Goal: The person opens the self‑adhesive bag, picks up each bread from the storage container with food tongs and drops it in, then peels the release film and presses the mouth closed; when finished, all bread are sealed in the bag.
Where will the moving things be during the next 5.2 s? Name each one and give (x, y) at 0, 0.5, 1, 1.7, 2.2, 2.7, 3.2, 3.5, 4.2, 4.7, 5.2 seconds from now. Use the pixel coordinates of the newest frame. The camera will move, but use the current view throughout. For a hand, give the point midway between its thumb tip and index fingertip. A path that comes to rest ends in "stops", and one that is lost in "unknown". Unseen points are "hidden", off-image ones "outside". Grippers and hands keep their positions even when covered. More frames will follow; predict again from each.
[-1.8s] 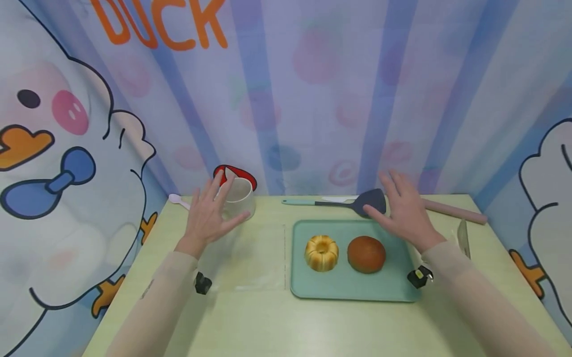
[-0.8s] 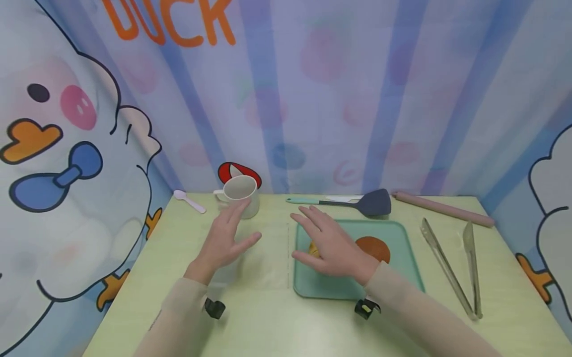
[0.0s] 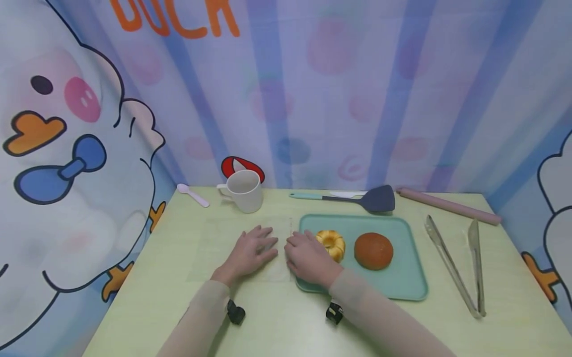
left hand: (278, 240) (277, 241) (275, 239) (266, 230) (266, 229) (262, 227) stops
right hand: (287, 250) (286, 254) (285, 254) (284, 256) (282, 257) (282, 256) (281, 246) (304, 234) (404, 229) (444, 242) (450, 249)

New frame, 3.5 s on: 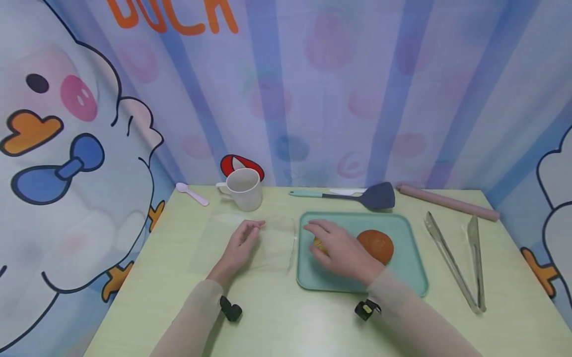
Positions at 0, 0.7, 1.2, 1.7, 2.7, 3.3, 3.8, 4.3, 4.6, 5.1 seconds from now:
metal food tongs: (460, 256) (460, 256) (460, 256) (461, 258) (433, 247) (410, 253) (408, 254) (406, 257) stops
right hand: (305, 233) (405, 227) (444, 239) (450, 246) (423, 238) (402, 247) (400, 248) (399, 249) (398, 252) (395, 251)

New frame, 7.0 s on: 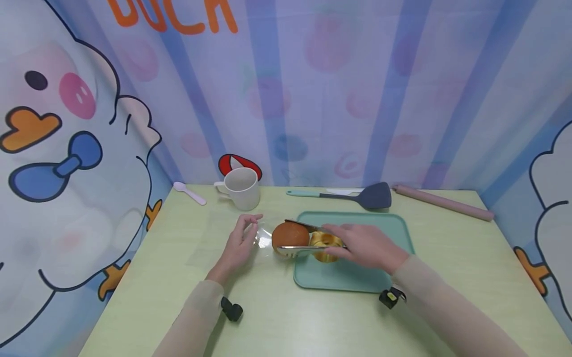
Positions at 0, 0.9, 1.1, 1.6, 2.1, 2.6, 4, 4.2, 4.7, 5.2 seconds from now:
round brown bun: (290, 239) (282, 237) (279, 239) (270, 241) (267, 242) (266, 241) (259, 243) (259, 243) (254, 242) (251, 240)
metal food tongs: (321, 239) (313, 236) (308, 238) (297, 241) (291, 242) (287, 241) (296, 242) (305, 240) (327, 232) (356, 237)
left hand: (259, 220) (264, 222) (266, 223) (272, 224) (276, 223) (276, 223) (269, 219) (268, 218) (260, 215) (259, 215)
right hand: (319, 235) (307, 231) (303, 234) (293, 237) (288, 240) (286, 240) (294, 239) (304, 236) (324, 228) (350, 233)

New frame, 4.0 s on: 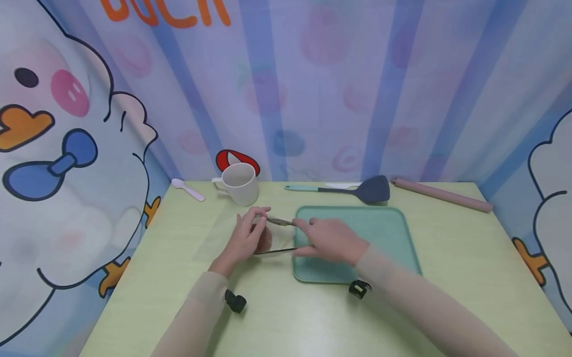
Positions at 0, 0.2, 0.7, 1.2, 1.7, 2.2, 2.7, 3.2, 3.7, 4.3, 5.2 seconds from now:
yellow fluted ring bread: (324, 239) (324, 239) (324, 239) (324, 239) (324, 239) (325, 236) (325, 234) (309, 226) (286, 228) (284, 225) (281, 230)
metal food tongs: (294, 237) (304, 235) (325, 227) (354, 232) (361, 241) (363, 243) (363, 241) (346, 232) (322, 231) (318, 228) (312, 232)
left hand: (268, 215) (266, 213) (259, 211) (257, 211) (255, 211) (256, 211) (255, 210) (255, 210) (257, 211) (256, 211) (261, 211)
right hand: (292, 234) (303, 231) (322, 223) (348, 228) (355, 237) (356, 239) (357, 237) (342, 230) (320, 228) (315, 226) (308, 228)

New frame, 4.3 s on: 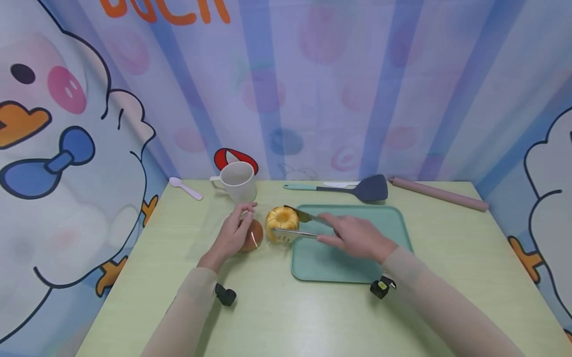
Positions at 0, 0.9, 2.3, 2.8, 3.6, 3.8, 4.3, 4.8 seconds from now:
metal food tongs: (316, 227) (311, 231) (309, 235) (324, 233) (381, 225) (398, 225) (422, 233) (446, 237)
right hand: (313, 225) (307, 227) (305, 232) (320, 229) (377, 223) (392, 223) (415, 231) (436, 238)

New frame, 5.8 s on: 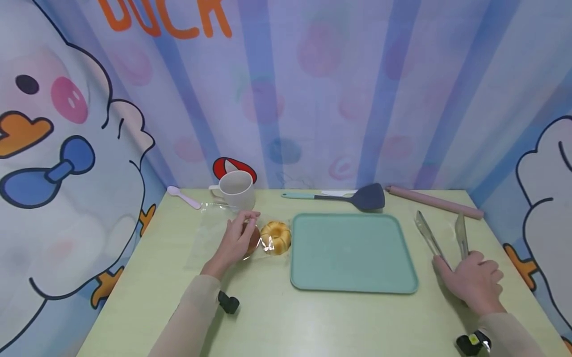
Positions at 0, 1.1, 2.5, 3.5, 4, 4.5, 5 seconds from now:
left hand: (258, 216) (257, 215) (263, 208) (287, 213) (282, 212) (281, 210) (279, 203)
right hand: (441, 254) (342, 231) (282, 247) (283, 252) (283, 253) (283, 250) (286, 247)

